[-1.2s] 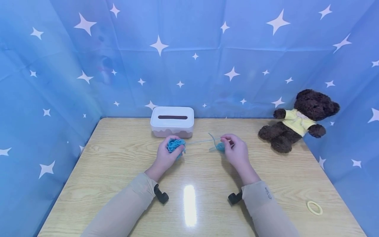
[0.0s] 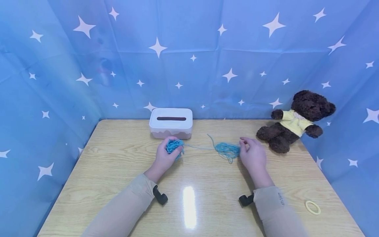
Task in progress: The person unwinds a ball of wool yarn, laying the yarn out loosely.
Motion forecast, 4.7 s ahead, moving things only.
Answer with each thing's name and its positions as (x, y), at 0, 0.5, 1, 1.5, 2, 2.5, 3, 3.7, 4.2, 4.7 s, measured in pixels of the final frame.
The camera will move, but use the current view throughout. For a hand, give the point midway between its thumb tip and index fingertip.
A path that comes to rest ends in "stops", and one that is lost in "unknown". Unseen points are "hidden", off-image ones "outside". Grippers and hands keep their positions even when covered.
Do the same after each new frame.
right hand: (244, 140) (199, 144) (196, 147) (219, 140) (244, 139) (248, 145) (216, 143) (196, 148) (222, 141) (244, 139)

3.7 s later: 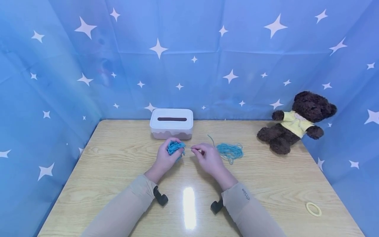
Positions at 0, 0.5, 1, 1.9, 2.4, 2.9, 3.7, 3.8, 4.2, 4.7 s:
right hand: (197, 149) (223, 142) (244, 139) (245, 145) (199, 148) (197, 148) (239, 140) (243, 140) (246, 145) (232, 140)

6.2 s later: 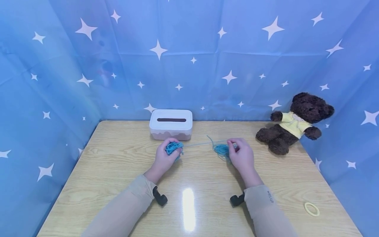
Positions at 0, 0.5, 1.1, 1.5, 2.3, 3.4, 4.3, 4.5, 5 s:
ball of blue yarn: (174, 149) (173, 148) (173, 148) (174, 149) (173, 148) (172, 149) (168, 147) (166, 146) (170, 147)
right hand: (233, 141) (246, 144) (236, 141) (198, 147) (201, 149) (232, 152) (246, 153) (248, 154) (246, 159)

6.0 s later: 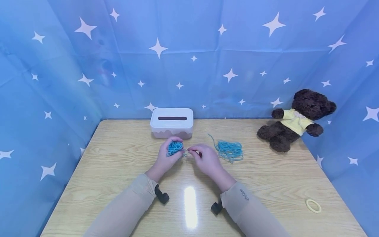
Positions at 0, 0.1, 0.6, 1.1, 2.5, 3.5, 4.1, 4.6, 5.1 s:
left hand: (187, 147) (187, 147) (184, 145) (180, 143) (187, 147) (185, 148) (184, 147) (188, 148) (189, 150)
right hand: (194, 150) (197, 150) (223, 148) (246, 152) (193, 152) (238, 150) (248, 156) (235, 156) (193, 154)

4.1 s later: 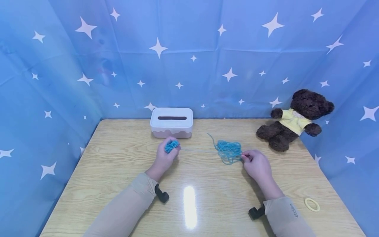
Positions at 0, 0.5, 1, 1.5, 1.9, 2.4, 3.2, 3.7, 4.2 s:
right hand: (247, 156) (234, 155) (193, 153) (212, 149) (231, 151) (243, 153) (245, 158) (203, 152) (200, 153)

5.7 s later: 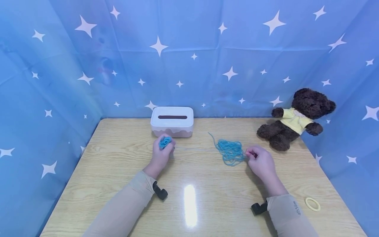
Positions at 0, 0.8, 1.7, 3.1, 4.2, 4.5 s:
ball of blue yarn: (165, 143) (172, 146) (174, 146) (173, 146) (177, 148) (178, 149)
left hand: (179, 143) (186, 146) (186, 147) (187, 147) (189, 149) (189, 151)
right hand: (250, 154) (208, 151) (208, 150) (245, 159) (202, 154) (206, 155)

